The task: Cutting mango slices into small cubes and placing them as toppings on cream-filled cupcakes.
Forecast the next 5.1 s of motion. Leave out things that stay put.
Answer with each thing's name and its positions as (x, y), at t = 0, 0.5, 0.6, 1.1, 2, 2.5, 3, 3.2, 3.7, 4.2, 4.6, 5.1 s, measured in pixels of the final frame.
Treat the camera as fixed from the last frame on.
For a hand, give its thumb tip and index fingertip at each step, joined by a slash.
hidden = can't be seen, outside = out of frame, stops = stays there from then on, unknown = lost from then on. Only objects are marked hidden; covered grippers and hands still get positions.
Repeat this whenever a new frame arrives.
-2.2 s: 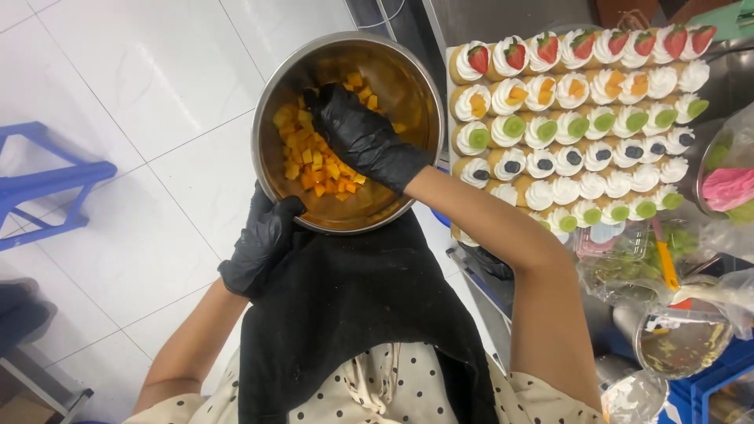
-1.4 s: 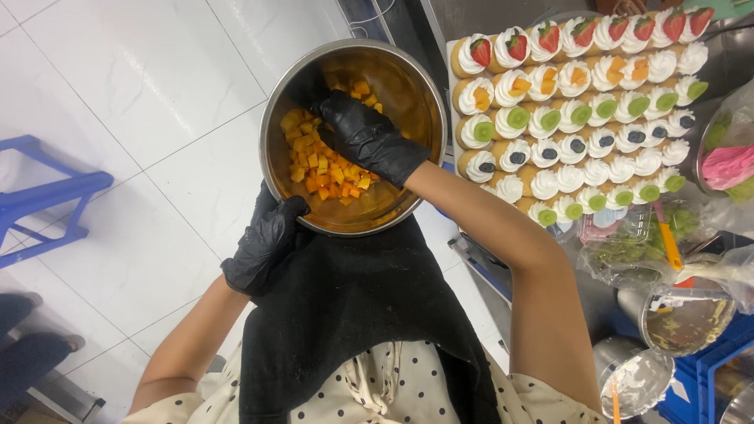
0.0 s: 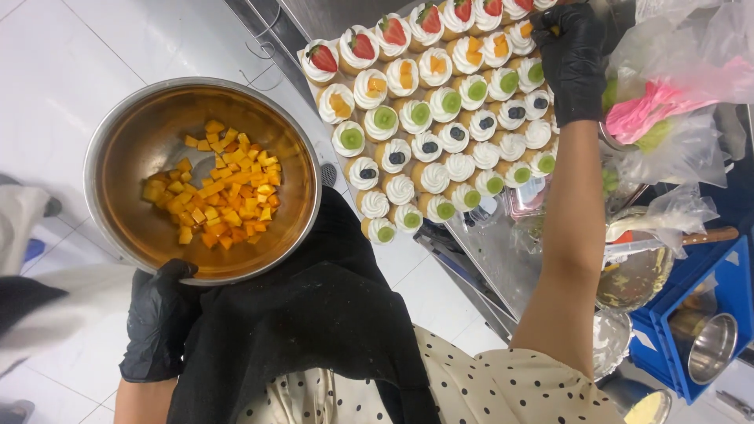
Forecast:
steel bowl of diced mango: (203, 181) (198, 181) (198, 183) (197, 182) (236, 170) (234, 174) (230, 173) (238, 175) (197, 180) (192, 165) stops
pinch of mango cubes: hidden hidden hidden hidden hidden hidden hidden (200, 179) (505, 47) (564, 15) (566, 14) (560, 20)
left hand: (183, 266)/(178, 249) (182, 267)/(178, 250) (182, 267)/(177, 251) (182, 267)/(176, 253) (202, 261)/(185, 229) (201, 259)/(179, 221) (196, 258)/(172, 219) (198, 259)/(182, 222) (179, 264)/(177, 237) (192, 260)/(180, 242) (205, 258)/(186, 243) (192, 255)/(187, 238)
right hand: (538, 29)/(546, 20) (529, 48)/(537, 25) (528, 49)/(535, 28) (522, 41)/(530, 23) (219, 193)/(190, 171) (214, 189)/(202, 178) (211, 179)/(201, 171) (206, 184)/(192, 165) (494, 66)/(505, 41) (563, 21)/(573, 9) (562, 30)/(574, 10) (557, 36)/(573, 12)

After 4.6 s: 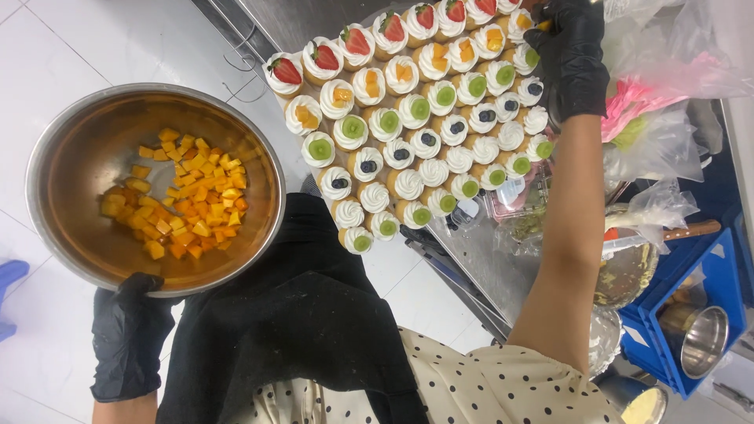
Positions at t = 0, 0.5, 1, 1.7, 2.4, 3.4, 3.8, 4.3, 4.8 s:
steel bowl of diced mango: (155, 191) (158, 193) (157, 195) (158, 205) (187, 205) (210, 224) (209, 218) (205, 218) (212, 218)
pinch of mango cubes: (530, 22) (525, 28) (519, 25) (502, 29) hidden hidden hidden hidden hidden
pinch of mango cubes: hidden hidden hidden hidden hidden (374, 261) (367, 240) (337, 228) (324, 229)
left hand: (172, 288)/(150, 275) (155, 287)/(150, 269) (157, 293)/(149, 278) (146, 292)/(144, 273) (133, 282)/(137, 264) (133, 281)/(142, 267) (152, 306)/(148, 280) (153, 308)/(147, 283) (153, 305)/(154, 281)
right hand: (527, 38)/(537, 18) (523, 44)/(536, 20) (533, 36)/(537, 32) (443, 97)/(444, 84) (202, 241)/(187, 229) (356, 271)/(367, 257) (366, 253)/(365, 233) (349, 246)/(338, 230) (323, 242)/(316, 226)

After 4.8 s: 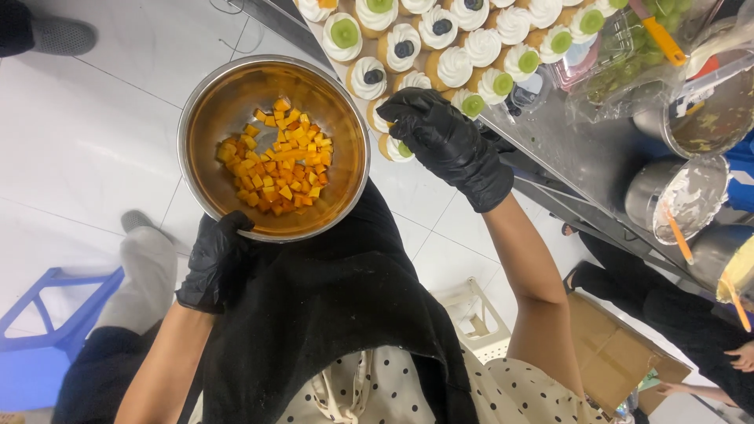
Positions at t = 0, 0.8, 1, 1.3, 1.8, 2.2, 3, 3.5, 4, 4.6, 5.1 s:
steel bowl of diced mango: (275, 148) (270, 155) (271, 156) (269, 159) (266, 153) (257, 151) (245, 160) (249, 153) (252, 157) stops
pinch of mango cubes: (390, 120) (372, 111) (376, 101) stops
pinch of mango cubes: hidden hidden hidden hidden (248, 192) (260, 178) (398, 80) (404, 78) stops
left hand: (252, 240)/(245, 218) (248, 246)/(245, 227) (244, 237)/(239, 215) (245, 238)/(235, 214) (241, 242)/(236, 221) (248, 253)/(239, 231) (240, 249)/(230, 235) stops
right hand: (395, 130)/(383, 112) (367, 125)/(361, 109) (304, 190)/(284, 172) (272, 196)/(247, 171) (247, 200)/(232, 178) (262, 193)/(251, 167) (405, 91)/(398, 59) (325, 184)/(301, 161) (264, 203)/(247, 196) (263, 197)/(253, 189) (259, 206)/(242, 199)

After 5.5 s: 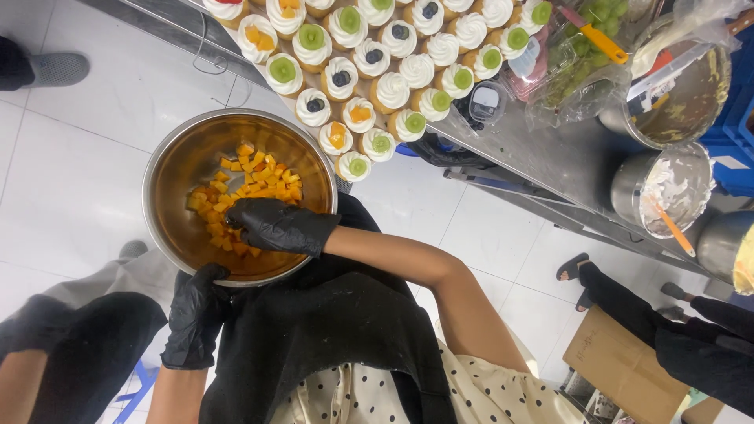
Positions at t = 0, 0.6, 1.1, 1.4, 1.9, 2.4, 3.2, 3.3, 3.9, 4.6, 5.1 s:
steel bowl of diced mango: (240, 198) (238, 194) (242, 194) (242, 193) (239, 193) (237, 196) (249, 190) (249, 191) (249, 184) (242, 189) (245, 190)
pinch of mango cubes: hidden hidden hidden (280, 205) (416, 103) (397, 90) (404, 80) stops
pinch of mango cubes: hidden hidden hidden hidden hidden hidden hidden hidden hidden (452, 57) (435, 56)
left hand: (218, 271)/(218, 257) (216, 270)/(218, 253) (220, 272)/(219, 256) (229, 277)/(224, 263) (217, 266)/(222, 257) (216, 268)/(219, 254) (223, 268)/(209, 236) (225, 271)/(210, 237) (221, 263)/(207, 230) (219, 262)/(218, 242) (226, 262)/(225, 249)
right hand: (248, 235)/(230, 224) (240, 238)/(226, 225) (236, 239)/(226, 236) (281, 215)/(267, 198) (404, 102)/(396, 71) (403, 95)/(398, 78) (264, 225)/(241, 204) (271, 221)/(244, 206) (264, 245)/(246, 227) (439, 67)/(440, 43) (433, 64)/(427, 40)

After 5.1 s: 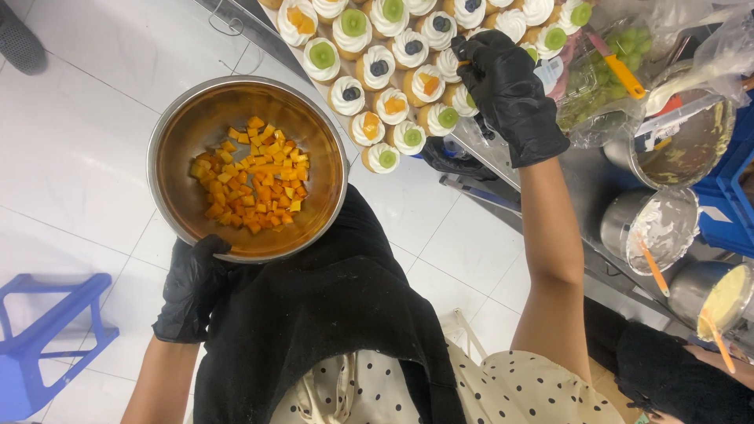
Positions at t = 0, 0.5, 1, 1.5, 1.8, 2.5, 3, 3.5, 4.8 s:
pinch of mango cubes: hidden hidden hidden hidden (280, 226) (289, 209) (483, 31) (479, 21) (479, 21)
left hand: (219, 242)/(217, 227) (225, 261)/(223, 244) (209, 249)/(206, 228) (217, 252)/(202, 212) (211, 250)/(202, 213) (213, 247)/(215, 235) (205, 241)/(205, 233) (204, 241)/(204, 219) (217, 242)/(207, 207)
right hand: (460, 70)/(458, 45) (461, 63)/(450, 49) (438, 77)/(437, 76) (284, 215)/(266, 202) (289, 224)/(274, 212) (308, 219)/(288, 197) (482, 36)/(484, 16) (475, 35)/(477, 30) (291, 196)/(279, 185)

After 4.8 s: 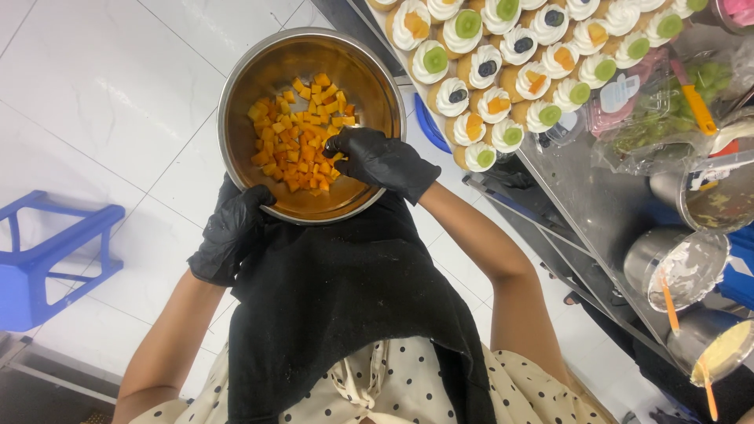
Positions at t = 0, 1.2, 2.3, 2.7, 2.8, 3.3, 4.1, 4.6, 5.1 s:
steel bowl of diced mango: (312, 126) (291, 120) (298, 126) (301, 123) (299, 122) (310, 122) (309, 121) (293, 126) (287, 127)
pinch of mango cubes: (337, 157) (612, 24) (630, 7) stops
pinch of mango cubes: hidden hidden hidden hidden hidden (327, 157) (331, 143) (636, 7) outside
left hand: (265, 194)/(259, 157) (252, 188)/(250, 167) (255, 192)/(254, 170) (260, 190)/(253, 160) (260, 190)/(254, 162) (266, 195)/(256, 156) (266, 192)/(257, 153) (256, 192)/(258, 167) (253, 196)/(252, 179)
right hand: (339, 164)/(330, 151) (624, 25)/(633, 7) (338, 166)/(325, 156) (340, 164)/(326, 150) (338, 163)/(323, 146) (341, 154)/(316, 136) (328, 158)/(316, 135) (610, 24)/outside (644, 4)/outside

